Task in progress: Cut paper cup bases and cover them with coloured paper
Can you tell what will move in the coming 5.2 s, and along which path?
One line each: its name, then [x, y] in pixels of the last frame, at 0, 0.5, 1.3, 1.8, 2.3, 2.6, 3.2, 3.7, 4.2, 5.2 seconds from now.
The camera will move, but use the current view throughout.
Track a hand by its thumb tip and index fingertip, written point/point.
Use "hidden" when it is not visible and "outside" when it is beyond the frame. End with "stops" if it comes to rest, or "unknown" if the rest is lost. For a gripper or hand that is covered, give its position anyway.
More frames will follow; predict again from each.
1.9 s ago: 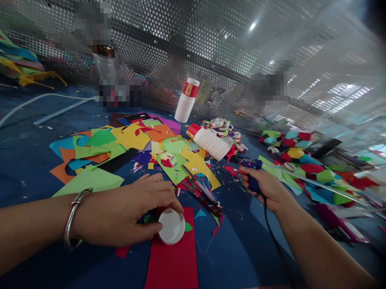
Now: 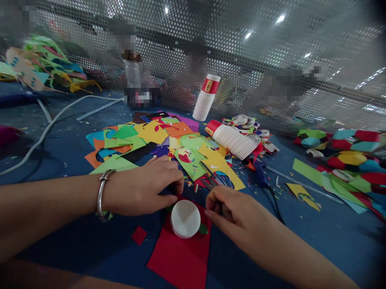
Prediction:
white cup base on red paper with green cutouts: [185, 226] [185, 226] [186, 214] [196, 185] [194, 182] [193, 176] [187, 171] [187, 175] [189, 181] [197, 191]
small dark thread snips: [228, 198] [228, 198] [228, 198] [228, 198] [228, 198] [228, 198] [228, 198] [227, 185] [242, 175] [222, 180]
left hand: [176, 198]/[177, 197] [182, 193]/[184, 190] [187, 183]/[187, 181] [182, 142]/[182, 153] [191, 183]/[187, 178] [189, 171]/[189, 169] [186, 157]/[182, 164] [188, 161]/[180, 168] [189, 169]/[183, 175] [197, 185]/[190, 184]
right hand: [212, 211]/[213, 215] [207, 210]/[212, 219] [212, 200]/[210, 203] [223, 182]/[221, 187] [221, 177]/[220, 182] [230, 171]/[226, 181] [225, 196]/[224, 199] [229, 187]/[230, 193] [232, 172]/[233, 174] [225, 178]/[213, 179]

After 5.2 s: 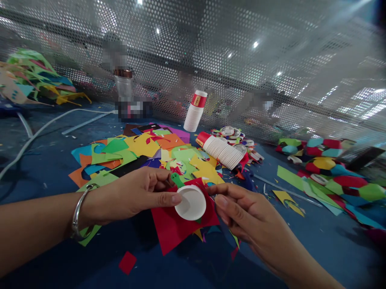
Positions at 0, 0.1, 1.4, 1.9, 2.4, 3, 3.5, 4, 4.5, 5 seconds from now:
white cup base on red paper with green cutouts: [188, 207] [188, 208] [184, 209] [184, 210] [181, 210] [178, 209] [176, 210] [174, 207] [176, 215] [168, 225]
small dark thread snips: [211, 195] [211, 195] [211, 200] [209, 199] [211, 201] [210, 200] [208, 199] [207, 203] [207, 206] [210, 197]
left hand: [187, 201]/[181, 199] [187, 201]/[181, 200] [183, 199]/[171, 201] [183, 198]/[169, 200] [181, 195]/[172, 196] [178, 196]/[167, 196] [179, 196]/[167, 196] [177, 194]/[167, 193] [182, 202]/[171, 201] [175, 205]/[168, 193]
right hand: [215, 193]/[204, 192] [215, 194]/[205, 194] [216, 198]/[207, 200] [215, 197]/[207, 204] [214, 197]/[206, 203] [211, 200]/[204, 198] [211, 200]/[202, 198] [211, 204]/[201, 202] [209, 207]/[199, 203] [212, 201]/[204, 197]

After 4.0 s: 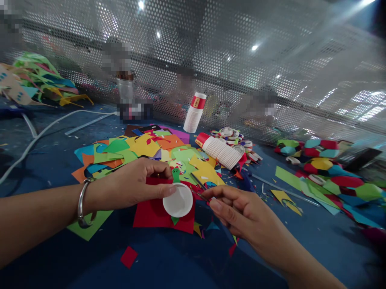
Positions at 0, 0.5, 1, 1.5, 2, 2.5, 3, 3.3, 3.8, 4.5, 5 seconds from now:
white cup base on red paper with green cutouts: [174, 203] [176, 211] [168, 220] [168, 219] [168, 219] [168, 219] [169, 221] [172, 209] [178, 212] [174, 200] [180, 212]
small dark thread snips: [205, 199] [205, 201] [208, 192] [197, 201] [201, 196] [204, 193] [201, 195] [201, 197] stops
left hand: [177, 191]/[167, 190] [181, 198]/[171, 198] [175, 201]/[168, 191] [188, 199]/[189, 194] [176, 173]/[170, 176] [165, 164]/[163, 155] [159, 200]/[153, 207] [166, 191]/[160, 196] [169, 193]/[163, 202] [167, 187]/[160, 193] [171, 197]/[165, 206]
right hand: [209, 201]/[200, 199] [207, 203]/[198, 200] [210, 197]/[203, 195] [200, 204]/[192, 197] [201, 199]/[195, 196] [207, 194]/[202, 192] [204, 196]/[199, 194] [204, 196]/[197, 197] [203, 197]/[198, 204] [207, 194]/[198, 198] [204, 197]/[197, 203]

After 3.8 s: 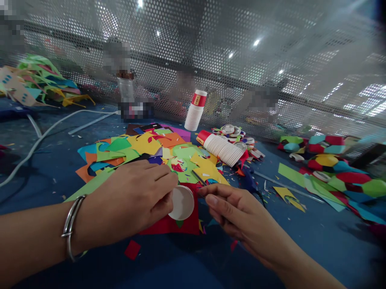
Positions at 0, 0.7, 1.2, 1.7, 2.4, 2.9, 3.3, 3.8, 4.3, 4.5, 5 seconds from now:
white cup base on red paper with green cutouts: [179, 207] [175, 196] [181, 207] [184, 212] [183, 207] [183, 205] [184, 201] [183, 199] [181, 203] [181, 203] [177, 190]
small dark thread snips: [203, 195] [205, 194] [202, 195] [200, 197] [205, 198] [206, 198] [207, 195] [207, 195] [206, 198] [207, 198] [224, 174]
left hand: [170, 189]/[165, 197] [168, 183]/[161, 189] [172, 193]/[166, 201] [174, 200]/[171, 207] [182, 214]/[177, 169] [179, 207]/[179, 171] [179, 201]/[180, 167] [176, 205]/[183, 171] [171, 204]/[182, 177] [171, 204]/[181, 177] [174, 189]/[181, 156]
right hand: [204, 193]/[199, 200] [208, 190]/[199, 194] [205, 193]/[199, 198] [204, 197]/[199, 203] [209, 195]/[203, 204] [210, 196]/[203, 202] [211, 191]/[208, 202] [211, 192]/[208, 203] [209, 196]/[205, 204] [210, 194]/[204, 200] [224, 174]/[219, 180]

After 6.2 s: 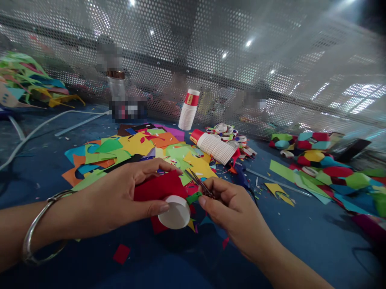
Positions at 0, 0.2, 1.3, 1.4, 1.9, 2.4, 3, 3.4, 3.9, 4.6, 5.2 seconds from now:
white cup base on red paper with green cutouts: [171, 206] [171, 201] [170, 180] [170, 179] [172, 186] [174, 193] [174, 198] [172, 200] [171, 202] [169, 205] [165, 210]
small dark thread snips: [201, 185] [202, 185] [201, 187] [201, 187] [201, 190] [197, 195] [200, 195] [201, 191] [201, 192] [199, 189] [198, 192]
right hand: [197, 197]/[203, 204] [198, 197]/[203, 203] [204, 186]/[205, 208] [203, 185]/[211, 210] [201, 190]/[200, 208] [196, 200]/[204, 213] [196, 203]/[205, 220] [195, 205]/[199, 221] [194, 207]/[198, 222] [193, 212]/[200, 226] [193, 212]/[197, 230]

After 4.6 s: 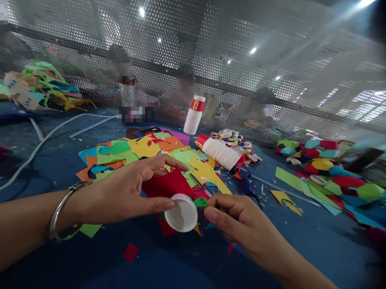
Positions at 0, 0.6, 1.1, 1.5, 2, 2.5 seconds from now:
white cup base on red paper with green cutouts: [177, 207] [174, 211] [174, 213] [174, 224] [183, 219] [192, 191]
small dark thread snips: [206, 193] [205, 196] [206, 197] [203, 189] [208, 194] [223, 185]
left hand: [170, 206]/[185, 171] [172, 211]/[191, 172] [174, 211]/[192, 169] [177, 222]/[194, 174] [184, 220]/[188, 156] [181, 206]/[174, 197]
right hand: [201, 214]/[207, 229] [201, 215]/[204, 233] [204, 212]/[207, 229] [205, 197]/[203, 204] [196, 207]/[198, 206] [208, 186]/[210, 192]

